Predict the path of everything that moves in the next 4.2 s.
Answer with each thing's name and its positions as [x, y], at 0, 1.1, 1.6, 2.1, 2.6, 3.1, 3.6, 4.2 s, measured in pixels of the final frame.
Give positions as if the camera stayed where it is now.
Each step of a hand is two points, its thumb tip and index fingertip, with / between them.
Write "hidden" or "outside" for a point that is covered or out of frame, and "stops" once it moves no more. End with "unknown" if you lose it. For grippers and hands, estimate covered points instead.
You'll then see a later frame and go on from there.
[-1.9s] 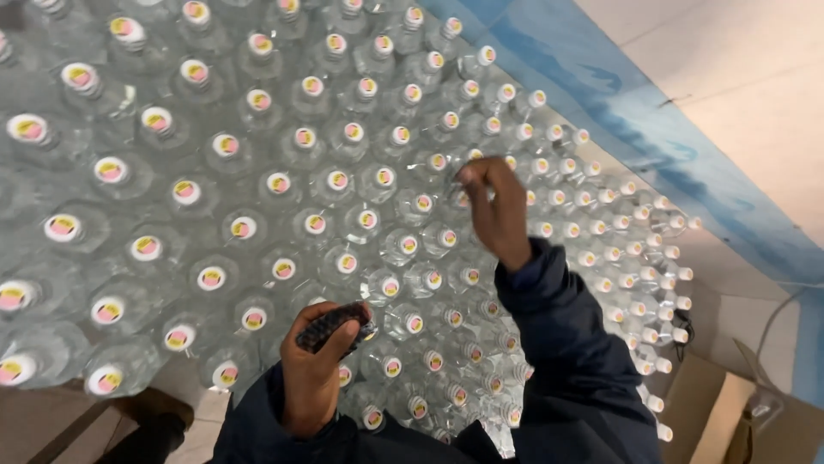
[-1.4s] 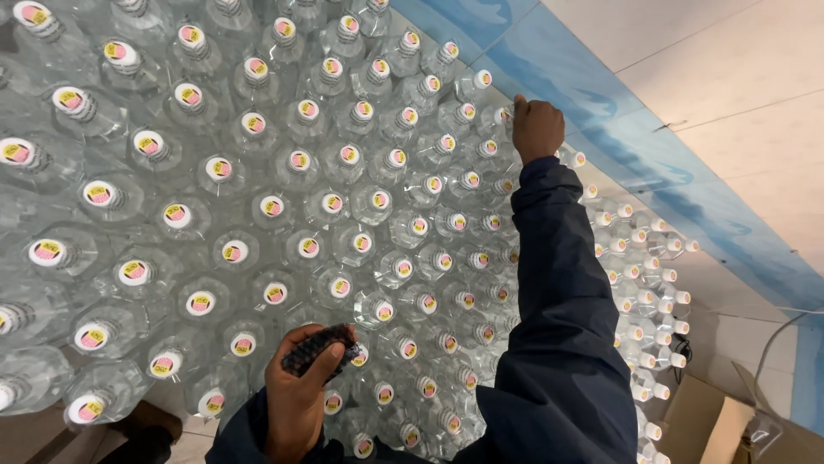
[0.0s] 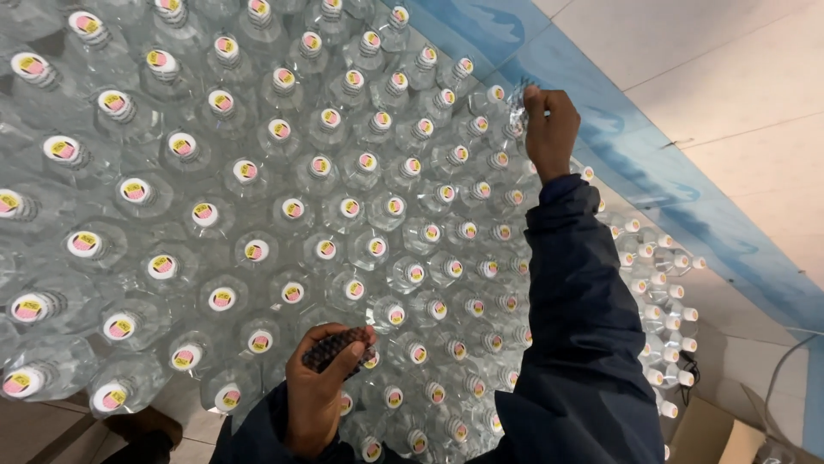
bundle of dark patterned plastic cap seals: [336, 347] [346, 350] [340, 350] [343, 346] [351, 361] [352, 354] [351, 353] [350, 374]
clear plastic cap seal: [525, 93] [515, 117] [498, 88] hidden hidden hidden hidden hidden
clear plastic cap seal: hidden hidden hidden hidden [413, 311] [556, 165] [532, 161] hidden
left hand: [355, 346]/[347, 326] [361, 345]/[354, 331] [358, 342]/[351, 335] [359, 341]/[352, 329] [375, 358]/[370, 349] [372, 350]/[365, 335] [369, 348]/[364, 334] [372, 371]/[362, 352]
right hand: [531, 89]/[534, 117] [519, 105]/[533, 140] [503, 82]/[517, 111] [468, 141]/[472, 133] [426, 316]/[417, 311] [562, 156]/[559, 184] [522, 156]/[543, 176] [546, 201]/[558, 169]

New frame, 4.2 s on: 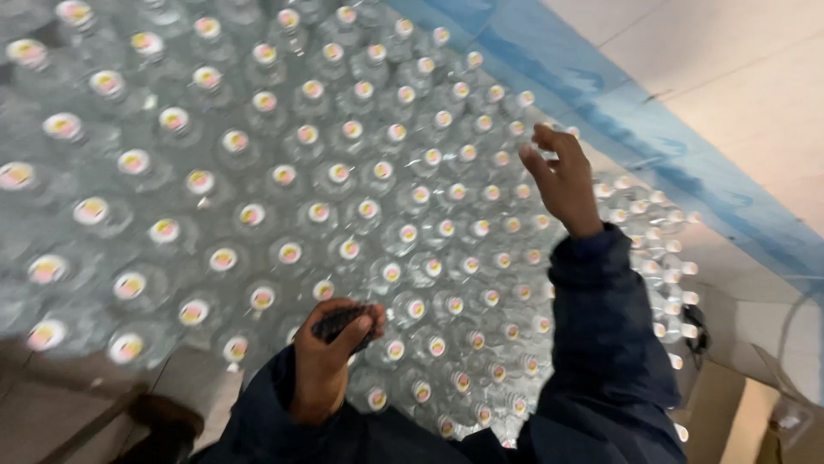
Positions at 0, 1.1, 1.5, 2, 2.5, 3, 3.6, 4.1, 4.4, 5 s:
bundle of dark patterned plastic cap seals: [344, 324] [424, 380] [433, 366] [429, 367] [425, 349] [419, 348] [413, 349] stops
clear plastic cap seal: hidden hidden hidden [559, 261] [546, 161] [549, 156] [533, 164] [528, 166] [531, 168] hidden
left hand: [365, 319]/[355, 305] [443, 376]/[435, 365] [454, 366]/[439, 354] [443, 359]/[436, 341] [435, 351]/[432, 325] [426, 345]/[426, 322] [421, 344]/[421, 321] [420, 354]/[416, 324] [419, 356]/[417, 329] [422, 339]/[415, 314]
right hand: [525, 153]/[537, 125] [474, 399]/[456, 371] [495, 378]/[480, 345] [569, 264]/[561, 268] [547, 155]/[551, 185] [551, 153]/[554, 182] [523, 158]/[539, 181] [516, 171]/[528, 155] [520, 173]/[533, 158] [515, 225]/[512, 197]

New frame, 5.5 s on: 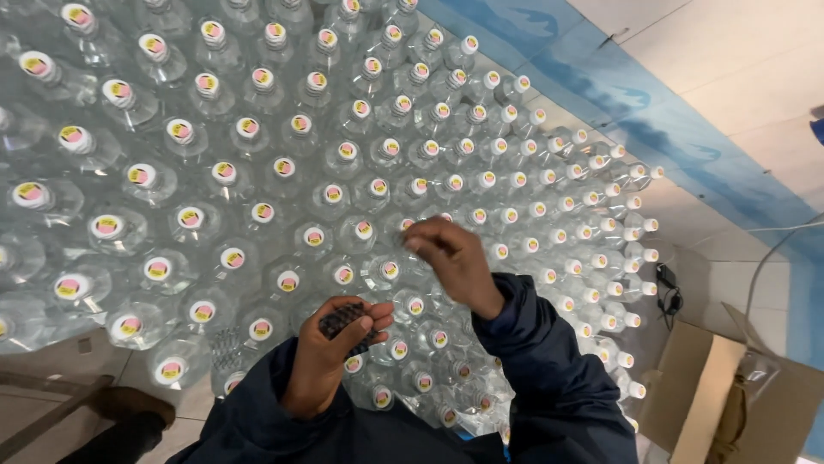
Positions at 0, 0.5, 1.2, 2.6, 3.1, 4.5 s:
bundle of dark patterned plastic cap seals: [346, 325] [339, 321] [336, 321] [344, 307] [348, 321] [350, 315]
clear plastic cap seal: [403, 238] [519, 145] [501, 147] hidden hidden hidden
right hand: [411, 242]/[405, 241] [520, 138]/[529, 170] [494, 145]/[507, 159] [403, 261]/[402, 235] [435, 249]/[429, 258] [437, 245]/[438, 232]

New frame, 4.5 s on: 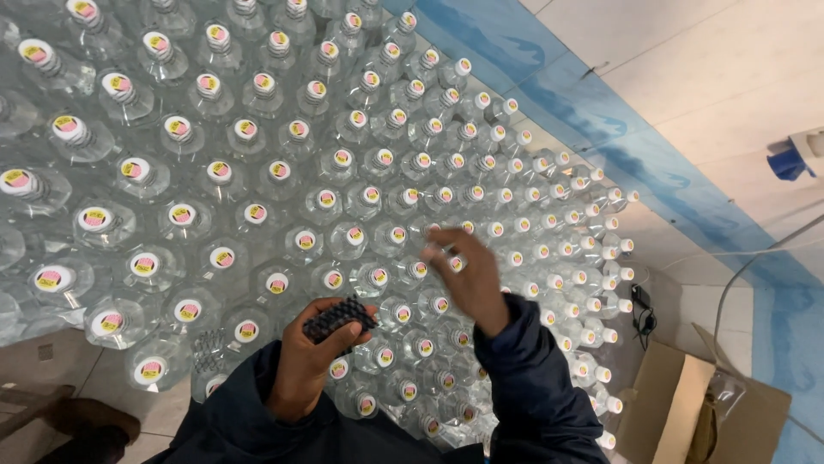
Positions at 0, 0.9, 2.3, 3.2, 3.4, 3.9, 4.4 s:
bundle of dark patterned plastic cap seals: [337, 320] [339, 328] [347, 320] [379, 317] [371, 321] [361, 327] [361, 326]
clear plastic cap seal: hidden hidden hidden hidden hidden [538, 260] [515, 255]
left hand: [353, 327]/[347, 295] [356, 333]/[351, 307] [362, 328]/[356, 297] [398, 327]/[391, 310] [389, 322]/[387, 314] [377, 328]/[380, 318] [378, 327]/[380, 316]
right hand: [426, 252]/[427, 240] [515, 215]/[510, 238] [464, 244]/[474, 228] [413, 305]/[398, 301] [405, 312]/[393, 297] [543, 254]/[534, 264] [514, 249]/[514, 256]

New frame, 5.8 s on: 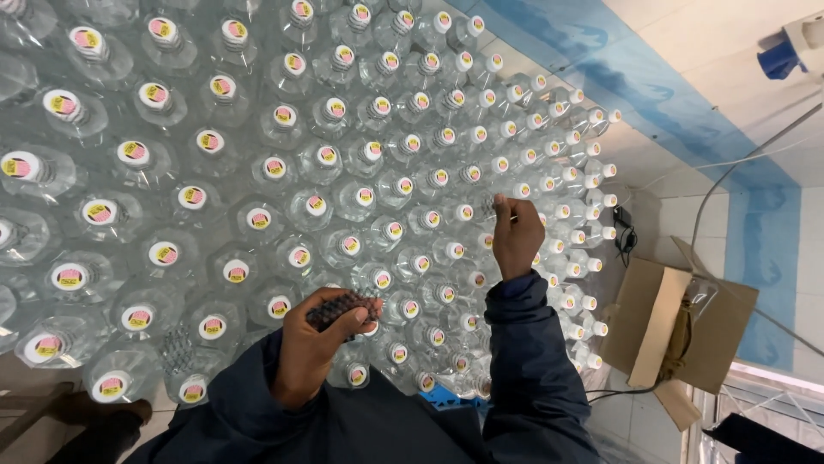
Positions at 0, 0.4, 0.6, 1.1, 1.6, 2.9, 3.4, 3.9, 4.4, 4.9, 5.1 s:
clear plastic cap seal: [492, 205] [482, 203] [470, 209] hidden hidden hidden hidden hidden hidden hidden hidden
left hand: [358, 316]/[358, 291] [360, 312]/[361, 292] [362, 312]/[363, 291] [359, 312]/[360, 291] [368, 307]/[365, 295] [361, 311]/[361, 297] [360, 314]/[362, 294] [383, 326]/[374, 300] [376, 319]/[376, 308] stops
right hand: [500, 199]/[498, 210] [486, 197]/[487, 210] [465, 204]/[472, 209] [451, 216]/[475, 194] [367, 293]/[361, 288] [492, 233]/[494, 250] [486, 237]/[508, 226] [379, 305]/[371, 294] [489, 248]/[486, 262] [477, 237]/[480, 253] [468, 238]/[473, 258]

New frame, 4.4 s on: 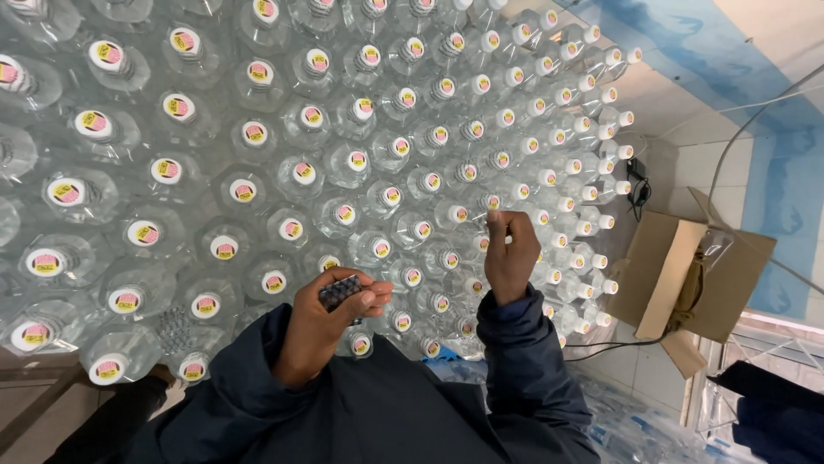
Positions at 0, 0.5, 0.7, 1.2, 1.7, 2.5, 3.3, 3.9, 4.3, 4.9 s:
bundle of dark patterned plastic cap seals: [341, 293] [337, 290] [337, 290] [337, 292] [336, 291] [367, 307] [346, 319] [343, 325] [344, 317] [345, 318]
clear plastic cap seal: [489, 219] [485, 205] [478, 208] [464, 214] hidden hidden hidden hidden hidden hidden
clear plastic cap seal: hidden hidden hidden hidden hidden hidden [463, 270] [501, 239] [485, 239] [484, 241]
left hand: [374, 292]/[374, 280] [369, 287]/[369, 278] [370, 287]/[370, 278] [368, 286]/[370, 279] [368, 289]/[368, 278] [381, 315]/[381, 286] [371, 319]/[365, 299] [361, 333]/[356, 311] [362, 325]/[360, 305] [361, 321]/[357, 302]
right hand: [494, 212]/[491, 227] [481, 200]/[485, 216] [472, 201]/[477, 222] [452, 208]/[460, 215] [439, 225]/[471, 206] [396, 299]/[386, 287] [469, 264]/[466, 270] [505, 234]/[506, 267] [479, 237]/[490, 239] [461, 245]/[489, 248]

